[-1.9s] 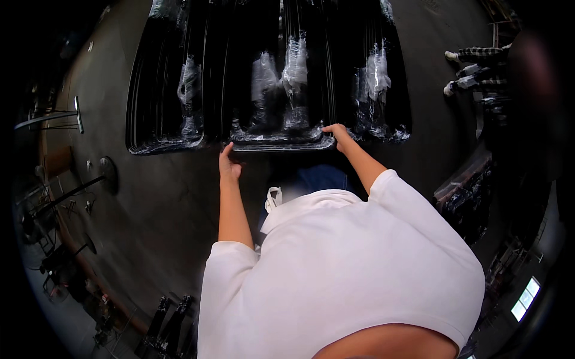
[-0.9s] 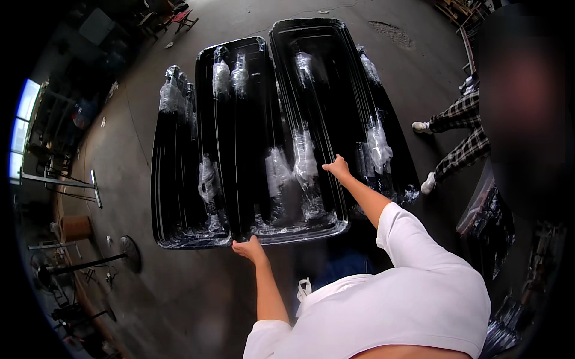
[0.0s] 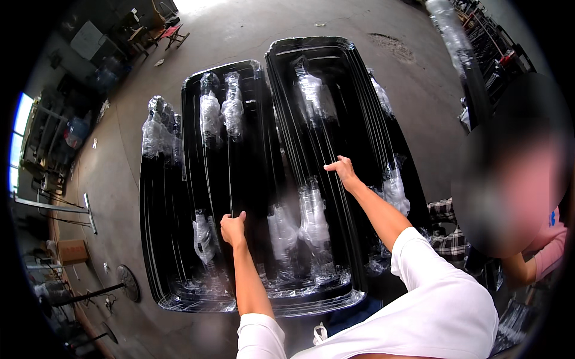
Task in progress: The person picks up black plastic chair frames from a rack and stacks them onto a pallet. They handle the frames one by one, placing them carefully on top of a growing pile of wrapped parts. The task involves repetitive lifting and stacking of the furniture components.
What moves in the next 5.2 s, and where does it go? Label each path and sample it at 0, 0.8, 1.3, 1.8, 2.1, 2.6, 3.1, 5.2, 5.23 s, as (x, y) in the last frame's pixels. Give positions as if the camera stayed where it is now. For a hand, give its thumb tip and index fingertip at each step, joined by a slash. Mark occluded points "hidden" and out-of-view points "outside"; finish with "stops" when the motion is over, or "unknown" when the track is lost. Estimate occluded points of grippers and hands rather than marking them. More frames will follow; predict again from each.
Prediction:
wrapped black U-shaped chair frame bundle: (289, 220) (292, 233) (298, 221) (300, 207) (297, 203) (290, 189) (285, 161) stops
left hand: (243, 213)/(229, 215) (238, 285)/(227, 276) (262, 294)/(253, 292) (265, 286)/(265, 284) (268, 314)/(249, 300) (280, 308)/(273, 292) (285, 322)/(282, 308) (457, 271)/(463, 260) (462, 269)/(468, 259)
right hand: (325, 167)/(336, 156) (348, 227)/(358, 219) (353, 267)/(352, 267) (355, 255)/(353, 258) (346, 284)/(358, 274) (312, 310)/(323, 287) (347, 327)/(345, 321) (445, 274)/(443, 267) (451, 270)/(449, 264)

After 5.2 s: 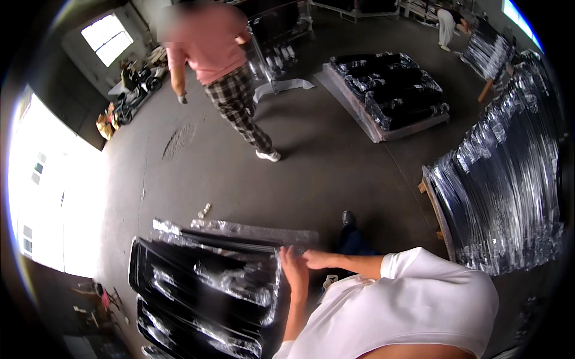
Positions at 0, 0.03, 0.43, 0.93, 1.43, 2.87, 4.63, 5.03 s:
wrapped black U-shaped chair frame bundle: hidden hidden hidden hidden hidden (239, 31) (228, 60) (220, 63)
left hand: (299, 259)/(291, 249) (303, 250)/(296, 239) (324, 154)/(325, 147) (294, 97)/(295, 96) (305, 50)/(306, 49) (259, 40)/(259, 42) (226, 57)/(223, 57) (221, 57)/(216, 57)
right hand: (304, 264)/(298, 264) (307, 255)/(300, 255) (329, 141)/(324, 143) (326, 78)/(323, 77) (338, 47)/(335, 47) (246, 29)/(244, 26) (223, 55)/(226, 56) (214, 58)/(217, 60)

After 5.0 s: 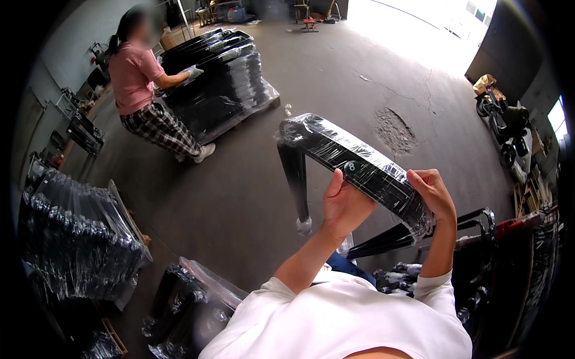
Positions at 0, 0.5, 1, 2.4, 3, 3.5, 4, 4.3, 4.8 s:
wrapped black U-shaped chair frame bundle: (352, 175) (330, 73) (335, 34) outside (260, 5) (254, 15) (252, 17) (254, 17) (263, 23)
left hand: (340, 168)/(365, 156) (314, 64)/(332, 59) (323, 21)/(333, 18) outside (258, 8)/(258, 8) (256, 16)/(254, 17) (253, 20)/(252, 22) (257, 16)/(256, 18) (266, 31)/(269, 34)
right hand: (408, 173)/(404, 187) (364, 68)/(367, 81) (357, 26)/(362, 33) outside (260, 7)/(264, 9) (251, 16)/(253, 17) (246, 19)/(247, 20) (248, 20)/(249, 21) (256, 20)/(257, 21)

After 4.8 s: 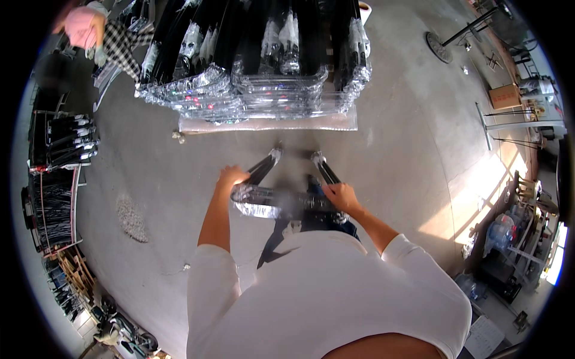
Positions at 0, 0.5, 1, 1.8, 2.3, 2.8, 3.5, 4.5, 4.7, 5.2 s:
wrapped black U-shaped chair frame bundle: (289, 193) (297, 208) (292, 217) (244, 276) (218, 256) (253, 71) outside (283, 11) (288, 11) (280, 22)
left hand: (249, 178)/(241, 177) (255, 202)/(248, 200) (252, 215)/(245, 219) (234, 301)/(234, 304) (197, 287)/(192, 287) (197, 118)/(190, 113) (231, 41)/(228, 39) (244, 36)/(240, 36) (243, 32)/(242, 31) (248, 31)/(236, 28)
right hand: (323, 188)/(330, 193) (328, 199)/(333, 206) (319, 209)/(321, 208) (260, 233)/(254, 222) (238, 191)/(231, 182) (310, 85)/(309, 68) (323, 32)/(332, 28) (318, 51)/(329, 47) (319, 52)/(329, 47) (319, 45)/(333, 40)

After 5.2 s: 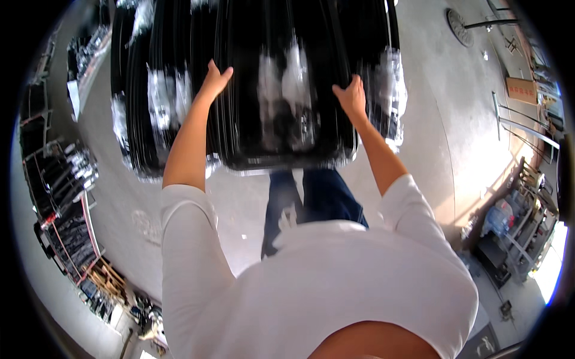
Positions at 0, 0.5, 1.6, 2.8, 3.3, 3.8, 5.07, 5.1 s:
wrapped black U-shaped chair frame bundle: (283, 99) (283, 118) (293, 108) (211, 137) hidden hidden hidden hidden
left hand: (232, 69)/(214, 59) (226, 119)/(221, 114) (223, 160)/(239, 144) (200, 252)/(199, 240) (137, 250)/(136, 240) (70, 287)/(70, 285) (48, 205)/(48, 204) (50, 203)/(49, 202)
right hand: (337, 89)/(355, 77) (338, 83)/(355, 68) (341, 131)/(347, 131) (220, 229)/(221, 230) (153, 239)/(152, 237) (61, 274)/(54, 272) (44, 200)/(45, 200) (47, 197)/(47, 197)

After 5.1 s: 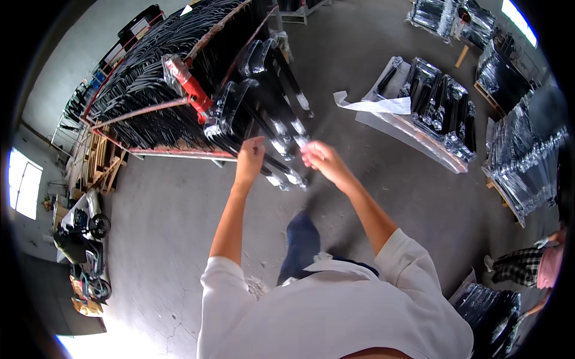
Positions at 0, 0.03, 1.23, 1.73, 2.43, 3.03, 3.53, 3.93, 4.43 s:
wrapped black U-shaped chair frame bundle: (250, 121) (250, 121) (283, 111) (337, 134) outside outside hidden hidden hidden
left hand: (260, 146)/(259, 137) (260, 142)/(259, 133) (273, 100)/(279, 109) (331, 116)/(349, 129) outside unknown
right hand: (305, 158)/(301, 153) (302, 158)/(298, 154) (284, 118)/(284, 128) (343, 150)/(336, 162) outside unknown

